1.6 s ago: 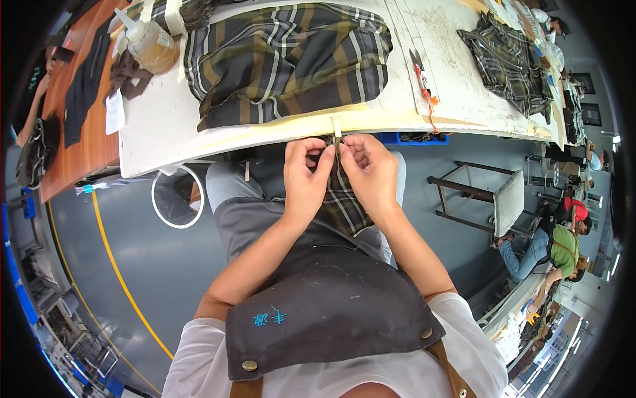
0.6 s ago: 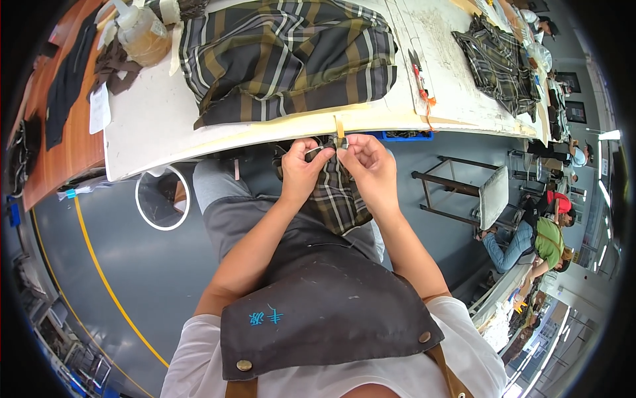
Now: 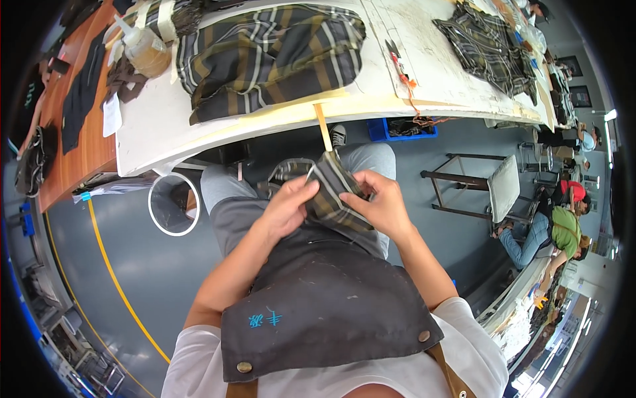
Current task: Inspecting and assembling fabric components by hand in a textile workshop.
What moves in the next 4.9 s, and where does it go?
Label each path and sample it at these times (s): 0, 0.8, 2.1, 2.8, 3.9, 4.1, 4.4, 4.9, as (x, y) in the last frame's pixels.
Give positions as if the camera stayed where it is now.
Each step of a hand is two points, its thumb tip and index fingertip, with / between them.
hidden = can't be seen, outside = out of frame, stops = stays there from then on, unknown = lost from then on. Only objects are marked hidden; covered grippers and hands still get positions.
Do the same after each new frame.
olive plaid zippered fabric pouch: (330, 194) (363, 252) (394, 275) hidden outside outside (248, 12) outside
olive plaid zippered fabric pouch: (270, 58) (270, 58) (270, 58) (267, 58) (290, 127) (288, 132) (297, 146) hidden
left hand: (314, 184)/(327, 179) (315, 238)/(338, 216) (334, 262)/(309, 205) unknown
right hand: (344, 196)/(351, 186) (369, 241)/(368, 229) (387, 238)/(381, 223) (351, 22)/(365, 38) (382, 91)/(380, 80) (378, 99)/(369, 60) (378, 111)/(364, 82) (423, 15)/outside

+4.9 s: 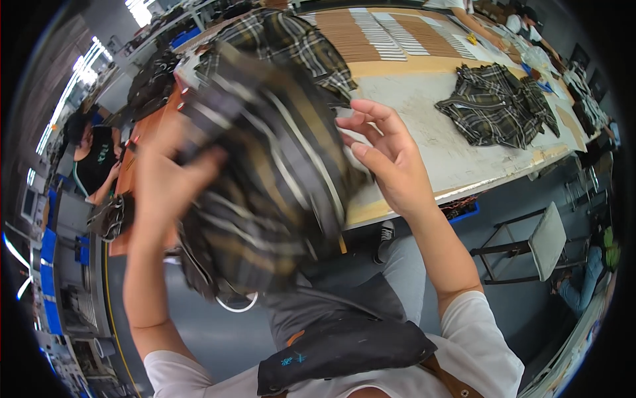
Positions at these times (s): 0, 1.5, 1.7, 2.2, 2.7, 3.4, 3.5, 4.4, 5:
olive plaid zippered fabric pouch: (263, 169) (261, 60) (261, 60) hidden hidden hidden hidden hidden hidden
olive plaid zippered fabric pouch: hidden (395, 243) (364, 282) (374, 293) (358, 288) (352, 295) (352, 294) (346, 294) (352, 290)
left hand: (216, 152)/(204, 126) (383, 244)/(399, 218) (327, 280)/(340, 254) (342, 299)/(334, 281) (335, 290)/(331, 284) (330, 294)/(321, 284) (328, 291)/(321, 284) (329, 310)/(340, 298) (344, 278)/(355, 278)
right hand: (358, 149)/(353, 107) (443, 213)/(462, 158) (421, 282)/(412, 224) (352, 301)/(353, 284) (355, 287)/(356, 284) (358, 303)/(351, 297) (357, 301)/(354, 297) (353, 294)/(351, 285) (360, 275)/(360, 272)

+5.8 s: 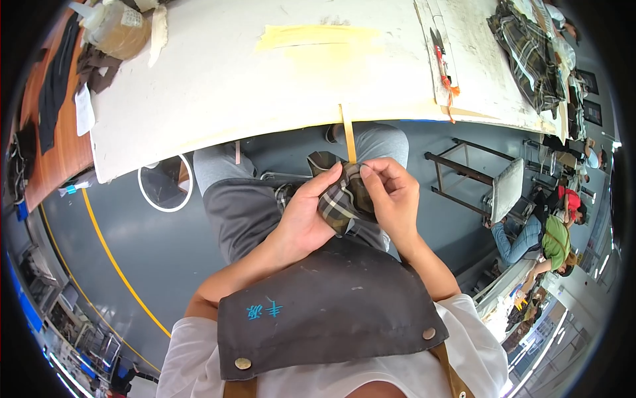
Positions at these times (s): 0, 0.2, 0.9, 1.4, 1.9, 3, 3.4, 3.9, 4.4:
olive plaid zippered fabric pouch: (341, 194) (339, 181) (338, 162) (346, 169) (342, 163) (342, 163) (342, 162) (344, 162) (346, 165)
left hand: (334, 165)/(356, 168) (326, 143)/(349, 149) (317, 148)/(313, 130) (336, 154)/(335, 153) (336, 153)/(337, 152) (333, 153)/(333, 155) (337, 156)/(335, 154) (335, 148)/(332, 148) (336, 143)/(333, 138)
right hand: (364, 170)/(362, 169) (361, 160)/(361, 157) (353, 152)/(356, 147) (346, 155)/(348, 151) (344, 155)/(348, 145) (347, 153)/(348, 148) (348, 154)/(353, 146) (347, 149)/(349, 146) (348, 142)/(352, 136)

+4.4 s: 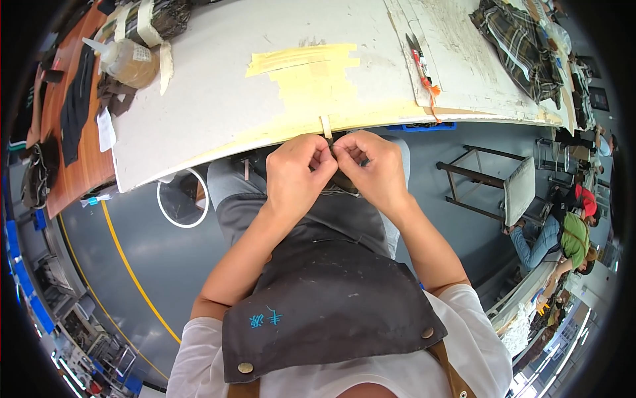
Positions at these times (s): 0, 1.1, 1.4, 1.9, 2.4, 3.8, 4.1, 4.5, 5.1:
olive plaid zippered fabric pouch: (338, 174) (334, 171) (333, 172) (329, 171) (329, 170) (342, 234) (346, 261) (344, 259) (342, 265)
left hand: (326, 154)/(324, 150) (327, 157)/(322, 158) (328, 154)/(323, 158) (323, 148)/(322, 138) (322, 146)/(323, 146) (304, 248)/(331, 219) (317, 292)/(321, 195) (316, 261)/(303, 234) (313, 259)/(301, 223)
right hand: (338, 153)/(341, 147) (334, 171)/(339, 150) (334, 171)/(340, 153) (334, 147)/(336, 148) (336, 142)/(338, 145) (371, 246)/(377, 241) (375, 256)/(377, 252) (357, 269)/(360, 246) (359, 280)/(341, 230)

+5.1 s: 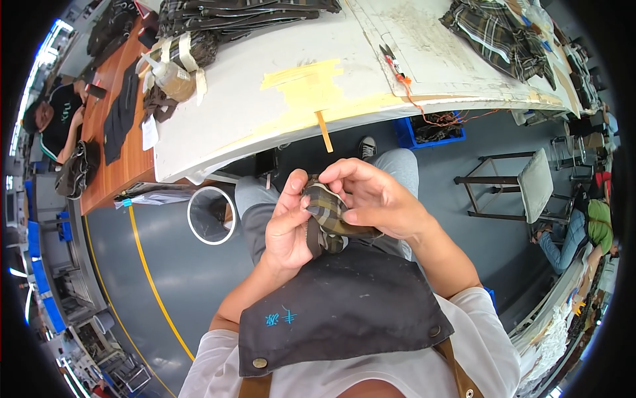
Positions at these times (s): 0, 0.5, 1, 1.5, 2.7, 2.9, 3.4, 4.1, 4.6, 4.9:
olive plaid zippered fabric pouch: (330, 214) (411, 192) (396, 223) (357, 213) (325, 189) (325, 187) (325, 188) (328, 185) (334, 181) (330, 175)
left hand: (305, 210)/(296, 183) (350, 241)/(343, 229) (394, 237)/(408, 199) (352, 229)/(370, 214) (324, 176)/(340, 174) (327, 172)/(342, 171) (329, 168)/(339, 167) (335, 161)/(342, 158) (337, 156)/(345, 157) (326, 150)/(337, 147)
right hand: (344, 222)/(323, 176) (479, 148)/(480, 135) (417, 220)/(418, 194) (392, 221)/(392, 215) (348, 166)/(348, 164) (352, 163)/(351, 162) (354, 158)/(355, 156) (358, 155)/(358, 155) (359, 146)/(359, 146) (351, 141)/(351, 141)

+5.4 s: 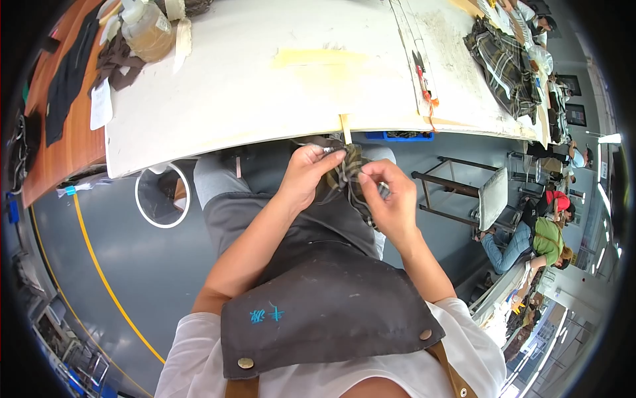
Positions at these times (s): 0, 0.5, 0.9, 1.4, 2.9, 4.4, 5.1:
olive plaid zippered fabric pouch: (342, 179) (345, 180) (339, 192) (343, 188) (345, 191) (348, 188) (352, 188)
left hand: (338, 153)/(344, 153) (329, 153)/(319, 161) (345, 159)/(332, 154) (326, 153)/(327, 153) (326, 154)/(327, 152) (328, 147)/(325, 147) (328, 147)/(325, 146)
right hand: (362, 177)/(365, 173) (345, 152)/(349, 144) (339, 176)/(346, 162) (338, 161)/(339, 153) (341, 158)/(343, 150) (340, 148)/(340, 144) (340, 143)/(340, 139)

